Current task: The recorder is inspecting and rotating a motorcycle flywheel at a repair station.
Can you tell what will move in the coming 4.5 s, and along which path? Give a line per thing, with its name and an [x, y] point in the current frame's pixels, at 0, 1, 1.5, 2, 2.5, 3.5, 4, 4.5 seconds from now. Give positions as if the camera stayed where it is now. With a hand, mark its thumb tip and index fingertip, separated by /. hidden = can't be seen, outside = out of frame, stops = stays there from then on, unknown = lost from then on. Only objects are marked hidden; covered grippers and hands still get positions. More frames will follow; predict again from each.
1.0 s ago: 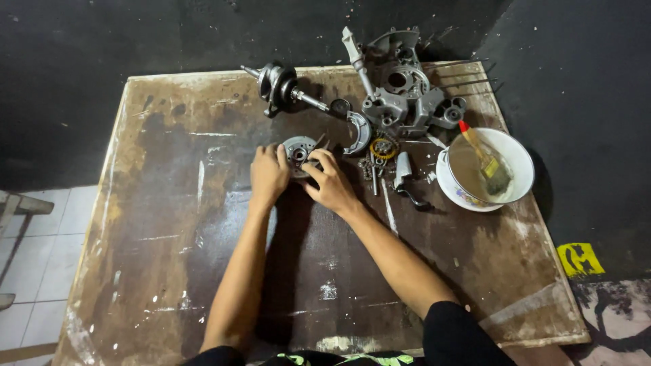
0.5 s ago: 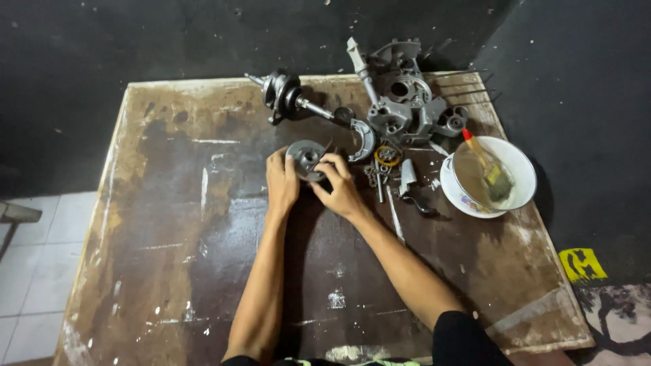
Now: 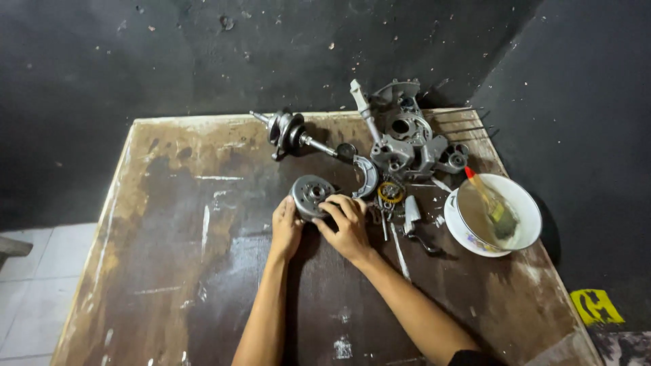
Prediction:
right hand: [315, 220]/[321, 207] [315, 231]/[321, 214] [314, 231]/[318, 216] [317, 230]/[316, 217] [314, 231]/[318, 214] [316, 229]/[315, 221] [315, 231]/[316, 218] [314, 236]/[312, 221]

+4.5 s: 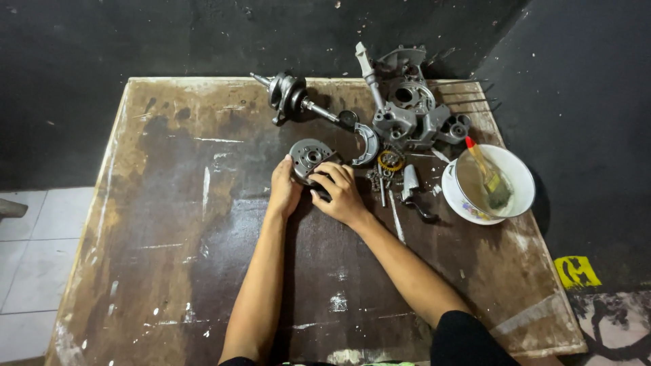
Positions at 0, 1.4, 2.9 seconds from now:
right hand: [314, 193]/[313, 178] [314, 191]/[318, 171] [315, 187]/[320, 167]

